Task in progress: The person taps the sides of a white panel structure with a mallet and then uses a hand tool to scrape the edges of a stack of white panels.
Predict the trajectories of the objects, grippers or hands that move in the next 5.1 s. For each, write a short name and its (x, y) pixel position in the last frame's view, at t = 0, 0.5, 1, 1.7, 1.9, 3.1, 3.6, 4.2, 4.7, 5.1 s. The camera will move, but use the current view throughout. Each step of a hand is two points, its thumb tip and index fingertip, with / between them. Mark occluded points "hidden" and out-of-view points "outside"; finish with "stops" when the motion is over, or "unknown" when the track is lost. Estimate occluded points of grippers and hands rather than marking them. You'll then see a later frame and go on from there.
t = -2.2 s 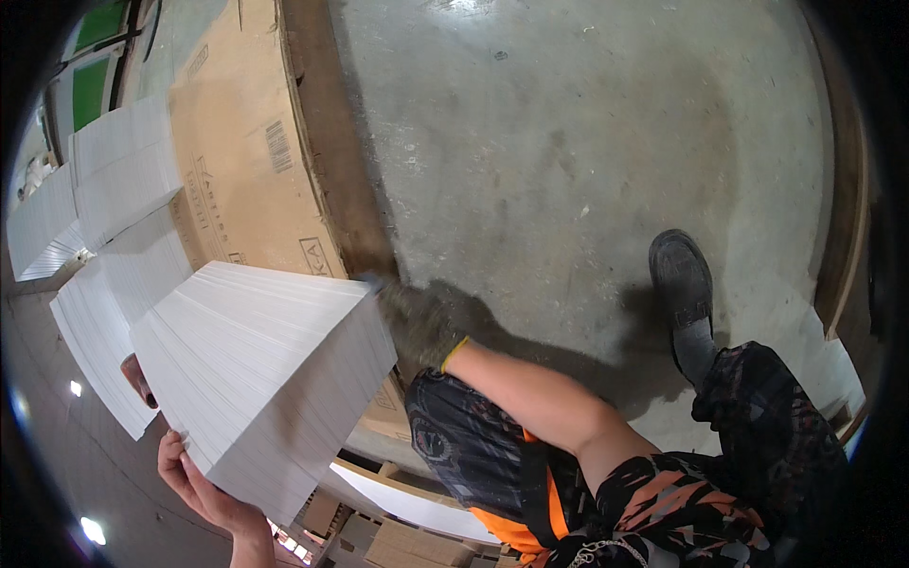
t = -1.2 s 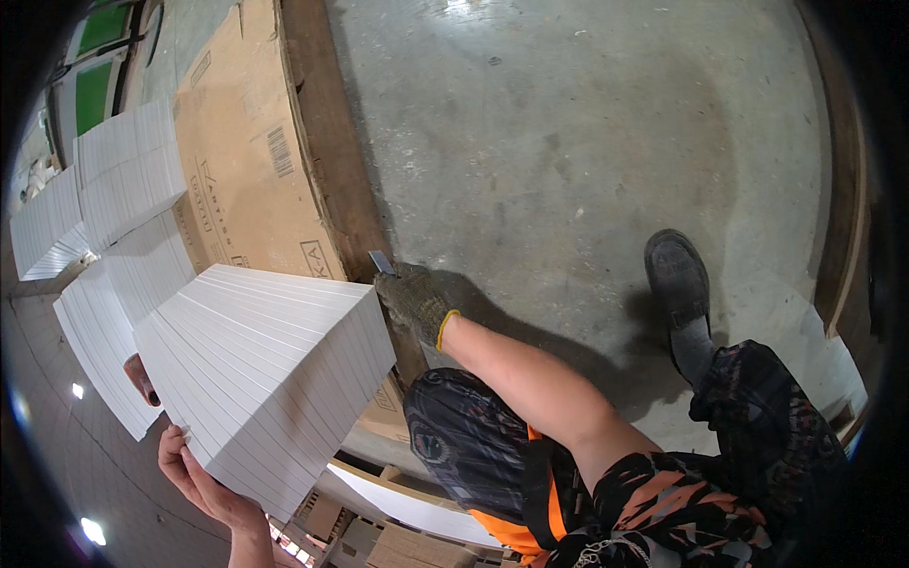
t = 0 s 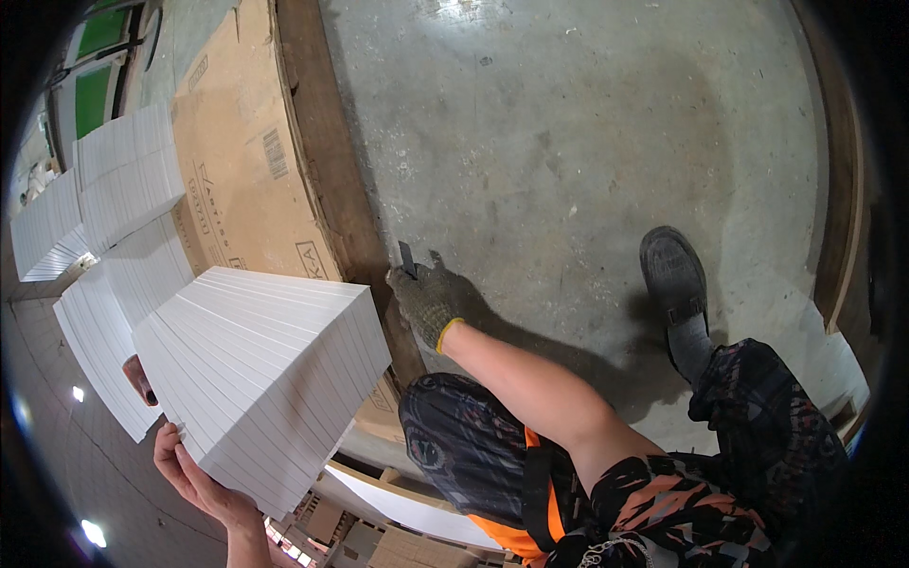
utility knife with yellow handle: (408, 260) (385, 267) (374, 278) (359, 293) (253, 421) (292, 339) (195, 459) (232, 482) (230, 482) (236, 470)
left hand: (179, 457)/(172, 430) (179, 456)/(173, 431) (180, 454)/(176, 430) (179, 451)/(174, 428) (180, 451)/(176, 430) (188, 451)/(181, 439) (182, 489)/(217, 471) (177, 470)/(185, 439) (177, 470)/(182, 437) (186, 464)/(195, 437)
right hand: (389, 274)/(390, 288) (374, 280)/(376, 293) (380, 300)/(378, 270) (346, 347)/(339, 318) (295, 437)/(266, 406) (284, 452)/(275, 438) (243, 481)/(202, 438) (289, 393)/(268, 350) (263, 444)/(228, 392) (383, 339)/(383, 309)

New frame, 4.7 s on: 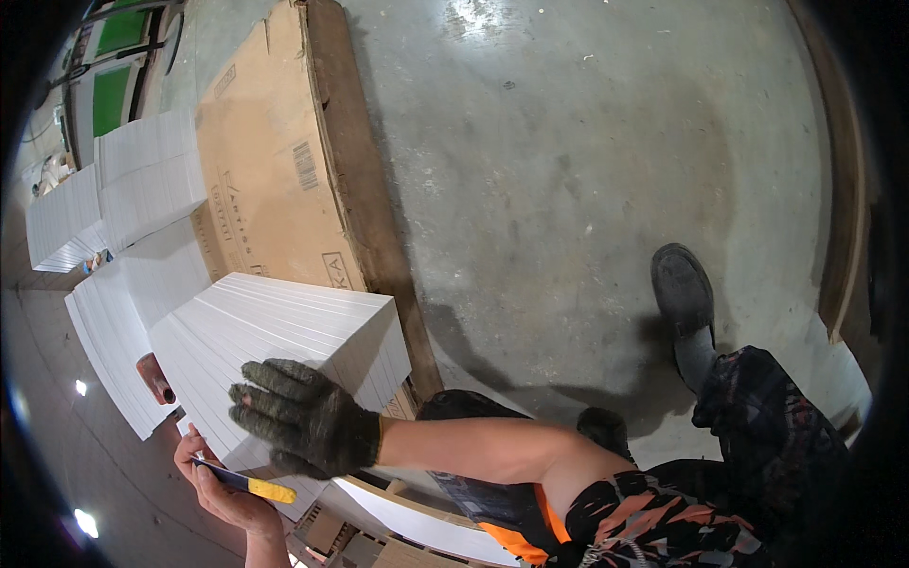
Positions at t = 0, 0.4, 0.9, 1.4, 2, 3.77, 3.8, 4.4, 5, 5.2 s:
utility knife with yellow handle: (247, 484) (254, 472) (243, 444) (737, 244) (720, 264) (733, 264) (734, 264) (735, 270) (729, 275) (734, 278)
left hand: (194, 470)/(201, 438) (203, 465)/(213, 439) (240, 454)/(245, 456) (331, 410)/(305, 371) (383, 300)/(382, 297) (241, 490)/(216, 479) (258, 502)/(233, 492) (409, 352)/(405, 337) (392, 325)/(395, 325) (398, 306)/(400, 303)
right hand: (284, 447)/(253, 395) (403, 350)/(404, 322) (288, 439)/(280, 420) (739, 253)/(748, 234) (724, 277)/(736, 259) (732, 276)/(747, 260) (733, 276)/(748, 261) (733, 279)/(748, 264) (730, 282)/(743, 269) (734, 286)/(745, 273)

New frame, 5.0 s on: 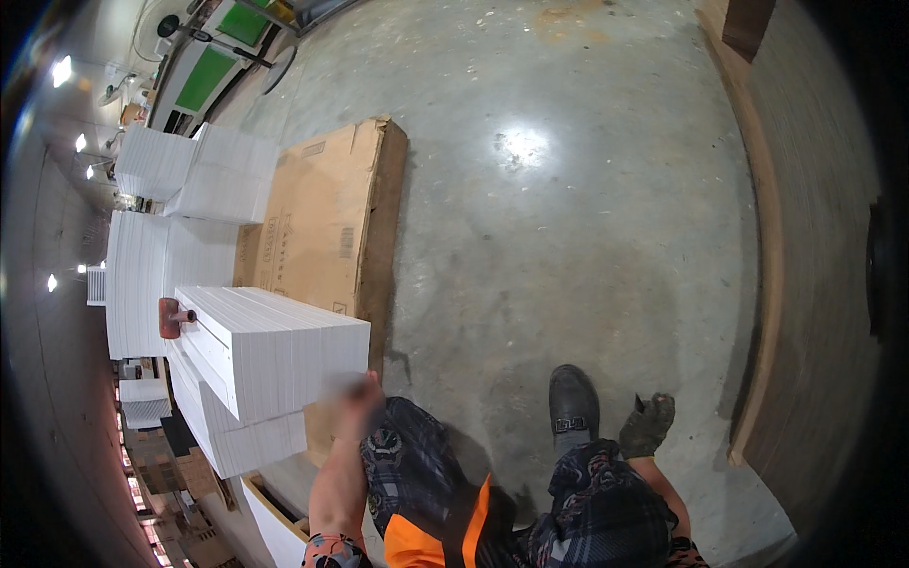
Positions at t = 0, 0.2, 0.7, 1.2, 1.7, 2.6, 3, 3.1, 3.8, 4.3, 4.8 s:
utility knife with yellow handle: (638, 405) (642, 407) (636, 404) (644, 401) (643, 402) (645, 403) (645, 402) (645, 403) (645, 407) (654, 415) (458, 255)
left hand: (365, 376)/(367, 379) (374, 362)/(377, 362) (366, 368)/(378, 374) (239, 347)/(219, 323) (235, 330)/(226, 305) (236, 328)/(227, 304) (235, 328)/(228, 305) (235, 328)/(228, 305) (235, 336)/(223, 309) (232, 352)/(220, 321) (233, 366)/(216, 330)
right hand: (640, 411)/(651, 401) (642, 414)/(652, 404) (637, 412)/(652, 398) (644, 407)/(656, 398) (646, 408)/(655, 398) (647, 407)/(656, 400) (647, 404)/(657, 398) (648, 405)/(657, 399) (651, 409)/(660, 401) (661, 421)/(667, 411) (466, 270)/(458, 253)

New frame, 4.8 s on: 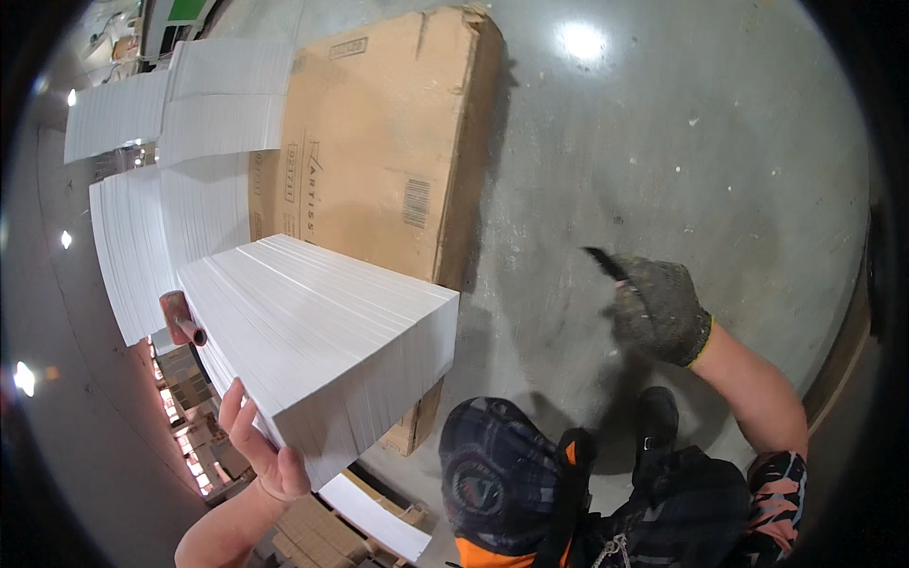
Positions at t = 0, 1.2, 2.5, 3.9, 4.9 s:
utility knife with yellow handle: (608, 264) (340, 348) (405, 318) (430, 308) (457, 282)
left hand: (287, 452)/(244, 401) (286, 456)/(252, 398) (267, 455)/(242, 392) (263, 451)/(231, 388) (268, 457)/(241, 392)
right hand: (618, 294)/(608, 260) (383, 381)/(378, 365) (417, 352)/(411, 327) (455, 331)/(451, 298) (465, 308)/(466, 277)

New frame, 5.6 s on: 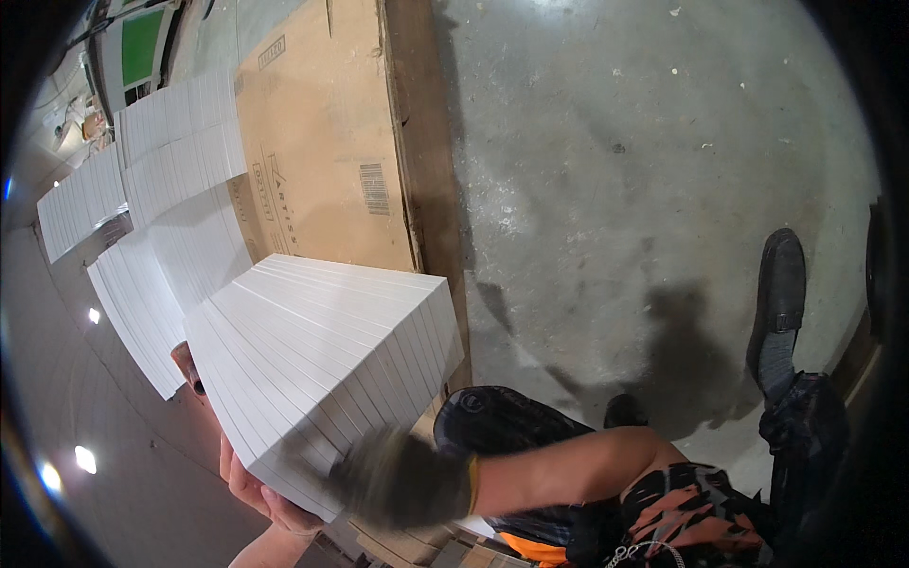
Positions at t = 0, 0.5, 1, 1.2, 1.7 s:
utility knife with yellow handle: (305, 466) (422, 290) (339, 366) (295, 419) (395, 313)
right hand: (362, 459)/(353, 438) (401, 371)/(403, 352) (385, 380)/(387, 371) (377, 385)/(382, 377) (362, 454)/(337, 417)

